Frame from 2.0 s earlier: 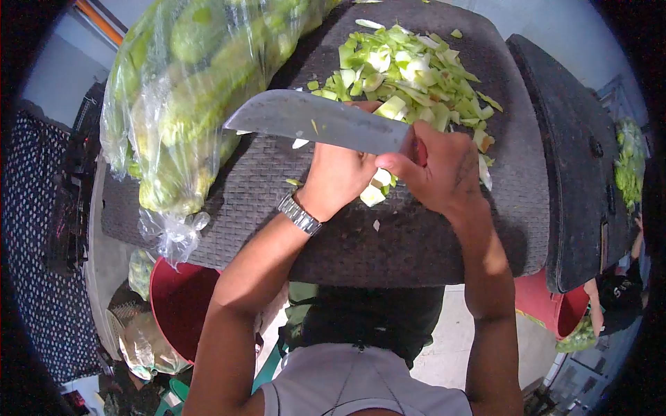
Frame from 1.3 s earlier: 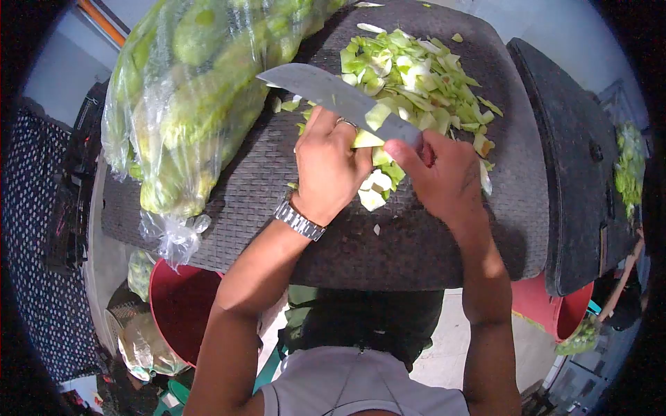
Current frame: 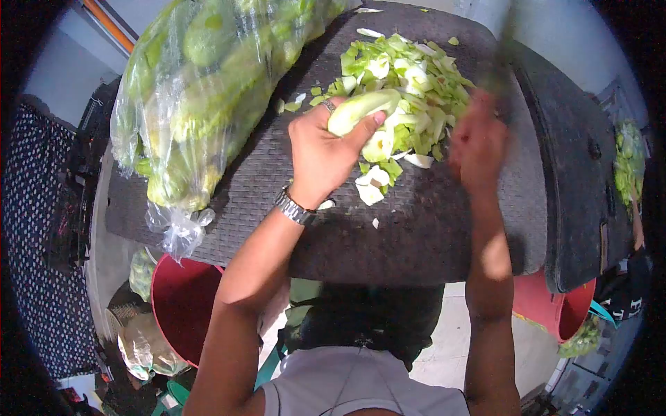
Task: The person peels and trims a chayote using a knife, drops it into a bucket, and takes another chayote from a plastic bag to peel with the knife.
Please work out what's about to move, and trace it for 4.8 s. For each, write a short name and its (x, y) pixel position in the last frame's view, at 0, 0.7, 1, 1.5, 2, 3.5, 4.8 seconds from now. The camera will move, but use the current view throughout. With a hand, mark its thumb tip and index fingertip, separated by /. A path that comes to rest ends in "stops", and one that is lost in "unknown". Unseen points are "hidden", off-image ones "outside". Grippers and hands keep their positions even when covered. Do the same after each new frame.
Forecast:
large knife with red handle: (499, 62) (389, 76) (382, 90) (380, 98) (382, 100) (400, 97) (409, 68)
peeled chayote piece: (362, 110) (141, 277) (215, 314) hidden hidden hidden hidden
long green chayote: hidden hidden hidden hidden hidden (110, 217) (133, 233)
left hand: (377, 118)/(366, 109) (139, 279)/(140, 267) (205, 304)/(208, 304) (152, 271)/(157, 272) (146, 228)/(144, 219) (92, 234)/(102, 220) (122, 243)/(125, 219)
right hand: (477, 96)/(454, 136) (423, 106)/(447, 144) (421, 109)/(440, 147) (407, 124)/(443, 149) (409, 123)/(448, 148) (441, 111)/(452, 129) (419, 118)/(444, 138)

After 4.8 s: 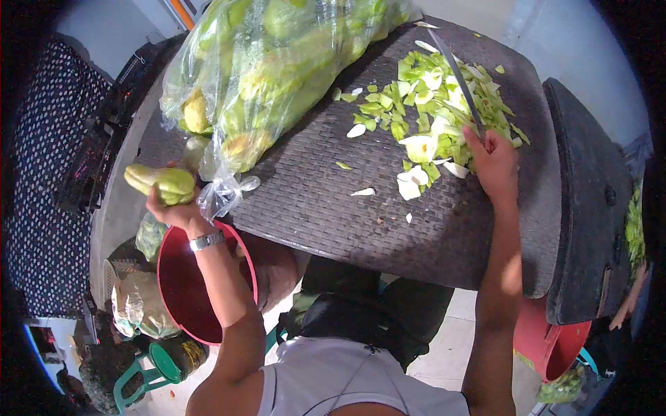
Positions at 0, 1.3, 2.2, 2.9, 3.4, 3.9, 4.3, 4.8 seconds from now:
large knife with red handle: (462, 85) (451, 93) (443, 94) (443, 94) (450, 91) (449, 93) (452, 93) (504, 89)
long green chayote: (162, 183) (370, 146) (345, 153) stops
small pale shriveled chayote: (198, 152) (198, 152) (190, 156) (187, 154) (195, 160) (193, 160) (191, 162) (283, 10)
left hand: (151, 188)/(158, 167) (373, 171)/(364, 131) (195, 156)/(184, 164) (190, 161)/(181, 149) (196, 151)/(195, 151) (192, 150)/(201, 152) (184, 152)/(191, 148) (308, 31)/(294, 15)
right hand: (464, 131)/(481, 153) (460, 136)/(476, 140) (459, 140)/(477, 143) (460, 140)/(477, 145) (465, 139)/(482, 144) (464, 139)/(482, 144) (464, 139)/(481, 146) (502, 131)/(513, 145)

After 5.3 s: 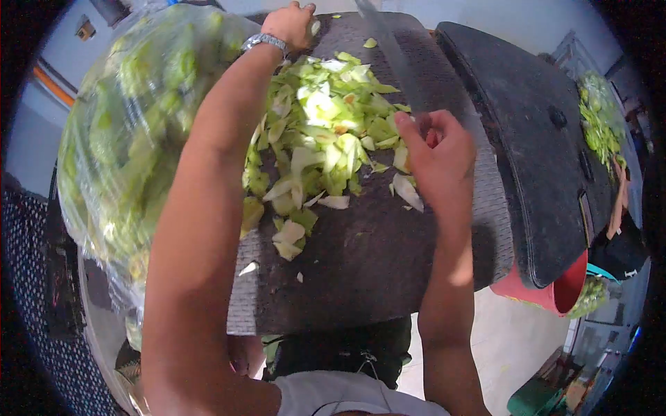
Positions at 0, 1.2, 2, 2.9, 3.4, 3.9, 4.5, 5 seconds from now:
large knife with red handle: (395, 57) (361, 74) (358, 70) (293, 93) (277, 111) (294, 92) (268, 131) (287, 125)
long green chayote: (251, 213) (241, 216) (229, 190) (274, 153) (279, 160) (283, 154) (283, 157) (285, 151)
small pale shriveled chayote: (312, 27) (237, 60) stops
left hand: (310, 35)/(304, 16) (225, 264)/(197, 224) (215, 235)/(205, 208) (245, 218)/(252, 166) (225, 220)/(261, 179) (214, 211)/(260, 171) (262, 219)/(248, 175) (256, 221)/(237, 171)
right hand: (401, 117)/(418, 133) (373, 130)/(398, 136) (365, 128)/(391, 137) (316, 156)/(353, 159) (301, 168)/(340, 168) (314, 152)/(342, 160) (290, 188)/(331, 177) (300, 172)/(333, 182)

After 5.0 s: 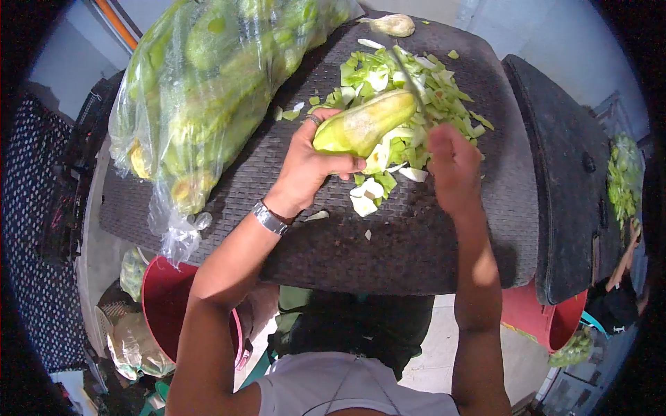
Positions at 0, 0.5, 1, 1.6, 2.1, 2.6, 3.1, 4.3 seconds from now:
large knife with red handle: (413, 92) (403, 90) (433, 85) (419, 91) (437, 86) (415, 93) (413, 94) (387, 94)
long green chayote: (363, 123) (354, 118) (356, 143) (341, 143) (355, 124) (347, 124) (347, 123) (354, 127)
left hand: (358, 164)/(348, 116) (351, 160)/(339, 109) (340, 193)/(347, 112) (323, 191)/(333, 107) (352, 174)/(340, 104) (343, 168)/(332, 99) (343, 164)/(326, 103) (343, 166)/(320, 118)
right hand: (420, 131)/(431, 151) (430, 131)/(431, 155) (453, 118)/(451, 158) (437, 120)/(442, 159) (459, 112)/(426, 133) (426, 133)/(410, 134) (421, 137)/(409, 134) (405, 144)/(395, 153)

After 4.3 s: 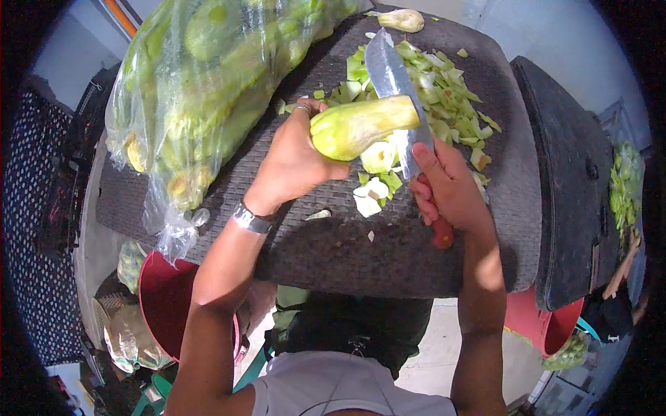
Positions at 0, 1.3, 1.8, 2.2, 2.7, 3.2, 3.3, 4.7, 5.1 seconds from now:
large knife with red handle: (398, 92) (383, 101) (352, 114) (349, 122) (351, 128) (350, 131) (350, 130) (373, 136) (361, 122)
long green chayote: (361, 125) (378, 130) (361, 134) (361, 136) (361, 135) (366, 137) (365, 138) (369, 143) (365, 128)
left hand: (348, 165)/(325, 113) (373, 180)/(358, 146) (359, 168)/(326, 147) (352, 175)/(316, 146) (350, 172)/(320, 145) (359, 177)/(322, 146) (362, 177)/(323, 146) (368, 177)/(341, 144) (370, 161)/(334, 133)
right hand: (414, 145)/(402, 154) (410, 151)/(406, 169) (386, 170)/(392, 167) (379, 179)/(386, 172) (381, 182)/(388, 173) (382, 181)/(389, 174) (382, 181)/(389, 175) (400, 175)/(399, 175) (387, 169)/(394, 167)

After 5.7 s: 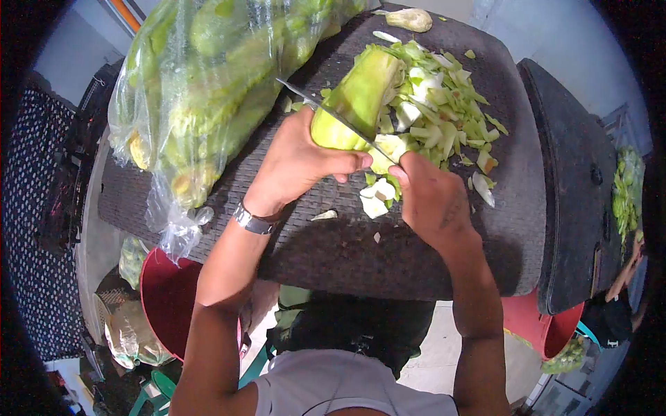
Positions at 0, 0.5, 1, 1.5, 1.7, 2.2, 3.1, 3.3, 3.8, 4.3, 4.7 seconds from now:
large knife with red handle: (341, 121) (447, 83) (459, 80) (445, 119) (438, 123) (410, 118) (389, 101) stops
long green chayote: (356, 102) (357, 112) (370, 134) (366, 175) (364, 174) (361, 169) (386, 152) (392, 148) (394, 145) stops
left hand: (367, 160)/(358, 136) (353, 169)/(348, 106) (350, 192)/(364, 114) (318, 225)/(368, 145) (318, 223)/(366, 144) (312, 215)/(365, 135) (363, 167)/(382, 147) (374, 164)/(387, 153) (384, 151)/(386, 152) (386, 152)/(388, 158) (392, 154)/(392, 156)
right hand: (390, 175)/(400, 168) (446, 135)/(434, 138) (449, 135)/(442, 131) (444, 168)/(441, 161) (442, 173)/(441, 168) (428, 172)/(430, 166) (394, 180)/(414, 165) (391, 187)/(412, 167) (387, 190)/(412, 168) (388, 185)/(413, 172) (400, 169)/(413, 171)

